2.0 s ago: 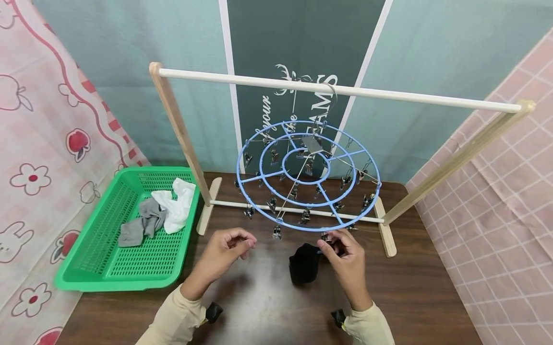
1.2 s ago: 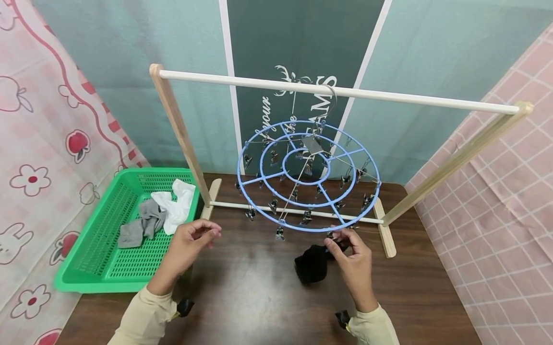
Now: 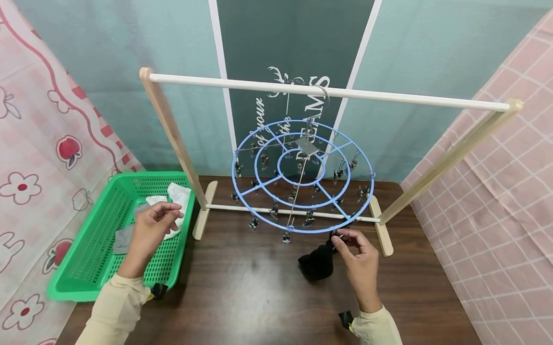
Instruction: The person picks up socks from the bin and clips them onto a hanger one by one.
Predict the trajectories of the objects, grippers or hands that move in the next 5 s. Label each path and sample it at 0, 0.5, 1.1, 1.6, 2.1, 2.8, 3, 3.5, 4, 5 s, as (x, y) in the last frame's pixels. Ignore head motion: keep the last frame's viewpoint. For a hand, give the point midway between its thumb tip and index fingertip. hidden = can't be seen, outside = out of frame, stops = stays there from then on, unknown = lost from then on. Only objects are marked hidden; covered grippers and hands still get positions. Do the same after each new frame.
left hand: (181, 211) (173, 205) (166, 199) (166, 199) (164, 197) (169, 198) (171, 198) (177, 195) (178, 192) (171, 189)

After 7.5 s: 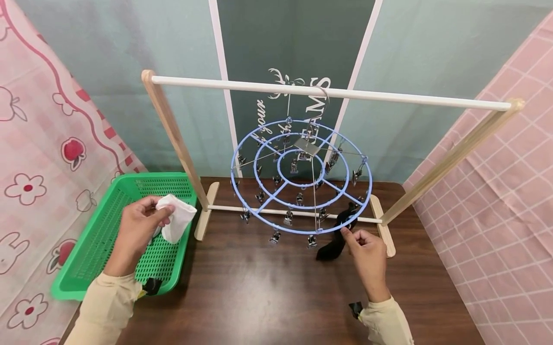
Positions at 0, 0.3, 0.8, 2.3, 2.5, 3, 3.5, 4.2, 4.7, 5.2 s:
black sock: (335, 243) (326, 245) (336, 230) stops
white sock: (177, 218) (178, 218) (182, 220) (202, 238) (206, 241) (219, 247) (231, 254) (248, 258) (256, 256) (264, 258)
left hand: (175, 208) (175, 207) (178, 210) (200, 229) (206, 231) (221, 238) (233, 245) (253, 248) (263, 249) (273, 251)
right hand: (354, 240) (344, 240) (325, 239) (304, 254) (307, 255) (304, 246) (306, 245) stops

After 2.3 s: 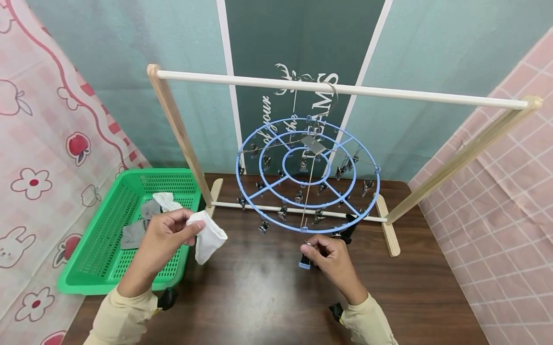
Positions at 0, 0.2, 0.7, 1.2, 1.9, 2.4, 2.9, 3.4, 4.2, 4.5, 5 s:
white sock: (207, 236) (211, 239) (224, 245) (237, 252) (253, 256) (261, 254) (269, 256) (278, 259) (285, 261) stops
left hand: (206, 226) (211, 229) (226, 236) (239, 243) (258, 247) (268, 247) (278, 250) (286, 250) (296, 252) stops
right hand: (310, 253) (313, 254) (310, 245) stops

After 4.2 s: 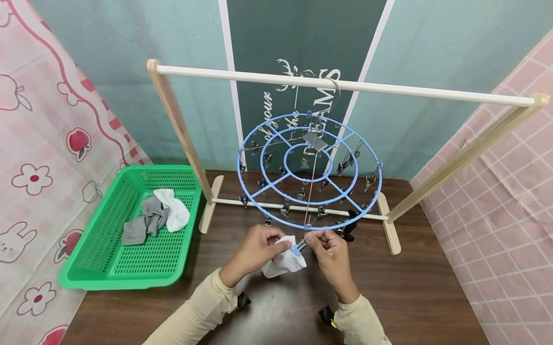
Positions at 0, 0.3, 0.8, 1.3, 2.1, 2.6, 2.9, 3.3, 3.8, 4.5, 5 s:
white sock: (286, 258) (286, 258) (288, 257) (289, 259) (300, 257) (305, 257) (307, 257) (312, 256) (318, 255) (323, 253) (329, 251)
left hand: (297, 248) (297, 248) (298, 247) (298, 249) (288, 252) (272, 247) (262, 243) (236, 229) (211, 212) (192, 201) (185, 196)
right hand: (313, 239) (314, 239) (315, 239) (311, 239) (317, 233) (325, 236) (329, 237) (336, 235) (342, 233) (350, 233) (355, 231)

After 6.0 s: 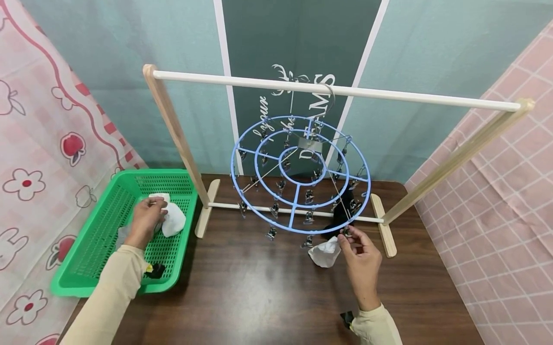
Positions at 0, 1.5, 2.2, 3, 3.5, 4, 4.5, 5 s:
white sock: (325, 252) (328, 247) (328, 247) (330, 247) (328, 250) (325, 250) (322, 246) (331, 243)
white sock: (171, 217) (171, 215) (172, 215) (171, 218) (168, 212) (176, 202) stops
left hand: (165, 200) (153, 201) (164, 200) (162, 209) (165, 207) (173, 198) (175, 199) (177, 196)
right hand: (351, 234) (352, 234) (352, 233) (354, 239) (350, 243) (349, 243) (344, 246) (330, 240)

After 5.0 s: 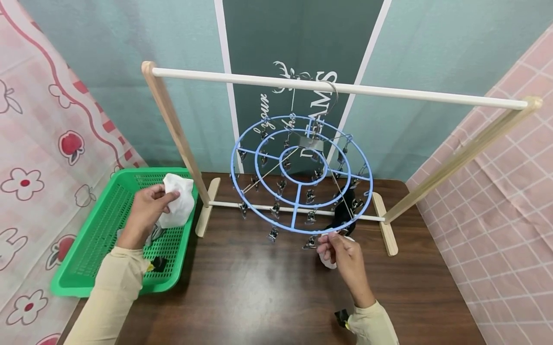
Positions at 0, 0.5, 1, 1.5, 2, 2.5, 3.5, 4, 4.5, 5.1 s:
white sock: (177, 200) (182, 201) (187, 210) (189, 219) (194, 225) (203, 234) (232, 258) (247, 262) (254, 263) (265, 266)
left hand: (177, 196) (178, 198) (181, 202) (191, 207) (195, 217) (206, 223) (241, 252) (254, 255) (265, 253) (276, 253)
right hand: (332, 241) (312, 249) (312, 249) (315, 247) (317, 245) (320, 245) (324, 249) (327, 244) (326, 244) (332, 243)

